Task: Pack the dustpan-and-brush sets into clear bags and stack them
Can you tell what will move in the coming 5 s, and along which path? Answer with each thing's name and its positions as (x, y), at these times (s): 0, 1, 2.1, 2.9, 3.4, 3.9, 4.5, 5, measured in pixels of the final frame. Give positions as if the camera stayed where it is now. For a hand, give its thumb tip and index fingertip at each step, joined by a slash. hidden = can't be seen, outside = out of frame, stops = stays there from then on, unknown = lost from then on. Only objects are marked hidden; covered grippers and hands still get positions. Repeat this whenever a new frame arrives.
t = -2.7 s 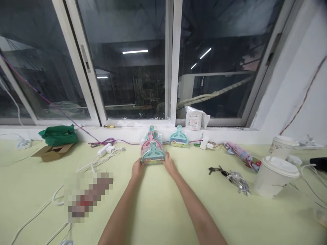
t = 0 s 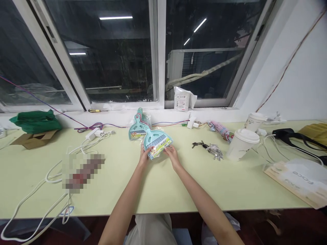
teal dustpan: (156, 142) (168, 142) (153, 148) (160, 153) (139, 141) (129, 159) (146, 155) (173, 159)
small teal hand brush: (155, 140) (167, 141) (153, 149) (160, 153) (172, 155) (178, 156) (173, 154) (173, 159)
colourful paper label card: (160, 146) (171, 145) (194, 134) stops
clear plastic bag: (155, 141) (88, 153) stops
left hand: (151, 146)/(145, 140) (95, 140)/(88, 140) (143, 144)/(145, 148) (154, 147)/(157, 140) (131, 140)/(133, 133) (118, 149)/(114, 150) (136, 155)/(134, 158) (156, 159)/(159, 154)
right hand: (166, 147)/(167, 147) (173, 146)/(176, 143) (181, 133)/(179, 134) (161, 145)/(162, 146) (168, 144)/(172, 146) (178, 148)/(180, 144) (168, 147)/(169, 146) (165, 155)/(164, 153)

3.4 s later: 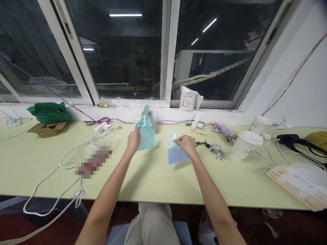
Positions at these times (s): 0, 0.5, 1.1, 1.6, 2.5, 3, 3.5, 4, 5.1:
teal dustpan: (146, 135) (135, 152) (151, 149) (177, 155) (178, 153) (174, 153) (165, 140) stops
small teal hand brush: (176, 150) (181, 153) (177, 151) (177, 155) (178, 154) (174, 153) (165, 140) (161, 139) (162, 139)
colourful paper label card: (199, 133) (199, 133) (199, 133) (199, 133) (199, 133) (199, 133) (201, 132) (178, 137) (166, 141)
left hand: (138, 133)/(140, 128) (125, 142)/(121, 143) (142, 149)/(140, 151) (161, 153)/(164, 149) (163, 154)/(167, 153) (163, 147)/(163, 139) (160, 140)/(159, 139) (156, 140)/(157, 138) (162, 146)/(159, 139)
right hand: (173, 140)/(177, 143) (181, 145)/(184, 142) (172, 143)/(173, 143) (169, 151)/(168, 149) (171, 152)/(170, 150) (168, 149)/(168, 147) (192, 129)/(195, 126) (176, 142)/(178, 138) (169, 142)/(176, 136)

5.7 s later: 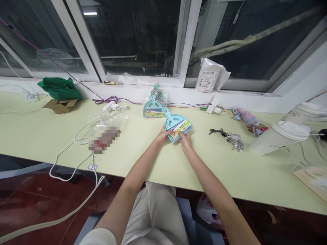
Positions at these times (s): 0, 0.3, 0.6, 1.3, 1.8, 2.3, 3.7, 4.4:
teal dustpan: (176, 125) (176, 124) (177, 126) (172, 127) (167, 132) (175, 125) (180, 120) (180, 120)
small teal hand brush: (175, 123) (175, 122) (175, 124) (170, 126) (166, 130) (174, 124) (179, 119) (179, 118)
colourful paper label card: (180, 130) (179, 129) (181, 130) (177, 131) (173, 134) (179, 129) (184, 126) (183, 125)
clear plastic bag: (108, 125) (108, 125) (108, 125) (129, 125) (139, 122) (157, 113) (173, 108) (183, 118)
left hand: (175, 132)/(173, 124) (174, 132)/(171, 122) (153, 121)/(150, 115) (127, 123)/(128, 123) (144, 124)/(146, 124) (159, 117)/(146, 112) (179, 130)/(167, 118) (176, 126)/(172, 121)
right hand: (177, 130)/(180, 130) (178, 129)/(179, 129) (179, 130)/(182, 128) (175, 130)/(177, 129) (172, 134)/(174, 132) (178, 130)/(182, 128) (182, 127)/(183, 126) (181, 126)/(182, 124)

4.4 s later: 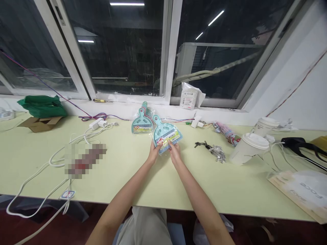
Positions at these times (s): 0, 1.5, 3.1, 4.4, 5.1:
teal dustpan: (166, 135) (162, 142) (142, 122) (143, 126) (145, 130)
small teal hand brush: (166, 134) (161, 141) (141, 122) (143, 125) (144, 129)
colourful paper label card: (169, 141) (163, 147) (141, 130) (143, 132) (148, 137)
clear plastic bag: (166, 135) (162, 142) (142, 122) (143, 126) (145, 130)
left hand: (163, 142)/(160, 137) (160, 148)/(159, 143) (133, 128)/(131, 125) (132, 134)/(129, 131) (141, 134)/(137, 132)
right hand: (168, 141)/(169, 139) (172, 144)/(173, 144) (149, 129)/(156, 123) (156, 151)/(152, 150) (156, 149)/(152, 148)

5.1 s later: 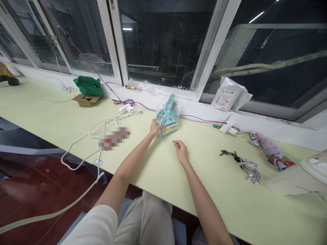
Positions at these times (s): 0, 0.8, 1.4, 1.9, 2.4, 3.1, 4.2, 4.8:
teal dustpan: (168, 122) (189, 141) (191, 141) (185, 142) (171, 141) (178, 146) (174, 147) (191, 151)
small teal hand brush: (168, 121) (188, 138) (191, 138) (184, 140) (171, 142) (176, 147) (188, 156) (190, 153)
colourful paper label card: (170, 129) (192, 145) (195, 144) (188, 145) (185, 147) (235, 144) stops
clear plastic bag: (168, 122) (189, 142) (138, 112) (120, 121) stops
left hand: (164, 126)/(160, 122) (181, 143)/(176, 136) (137, 113)/(137, 115) (167, 125)/(164, 123) (164, 133)/(165, 133) (173, 137)/(175, 134) (165, 142)/(164, 142) (179, 146)/(181, 147)
right hand: (177, 144)/(173, 142) (192, 146)/(198, 144) (196, 146)/(200, 143) (189, 145)/(193, 144) (187, 147)/(186, 149) (177, 139)/(179, 139) (188, 146)/(190, 146) (185, 147)/(185, 146)

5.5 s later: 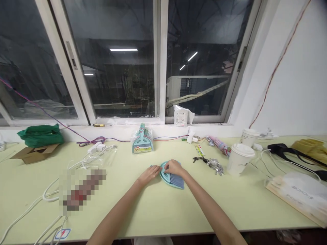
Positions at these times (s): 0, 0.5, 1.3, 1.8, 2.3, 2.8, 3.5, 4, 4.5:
teal dustpan: (172, 176) (171, 174) (162, 161) (158, 161) (163, 161) (160, 163) (163, 162) (164, 162) (161, 164)
small teal hand brush: (173, 178) (172, 178) (161, 162) (158, 161) (161, 159) (159, 161) (162, 160) (163, 160) (159, 162)
colourful paper label card: (199, 151) (199, 151) (194, 148) (179, 156) (164, 159) (162, 165) (165, 165) (166, 165) (165, 167)
clear plastic bag: (91, 165) (91, 165) (91, 165) (91, 165) (91, 165) (91, 165) (91, 165) (91, 165) (98, 168)
left hand: (158, 172)/(163, 171) (156, 171)/(160, 168) (157, 161)/(155, 158) (153, 161)/(153, 159) (158, 162)/(158, 160) (160, 167)/(157, 160) (159, 170)/(159, 161) (148, 161)/(149, 160) (113, 162)/(113, 164)
right hand: (166, 173)/(165, 172) (164, 171)/(164, 170) (194, 154)/(189, 152) (174, 164)/(171, 161) (162, 166)/(159, 165) (165, 167)/(163, 162) (168, 165)/(175, 160) (166, 168)/(169, 164) (164, 170)/(167, 167)

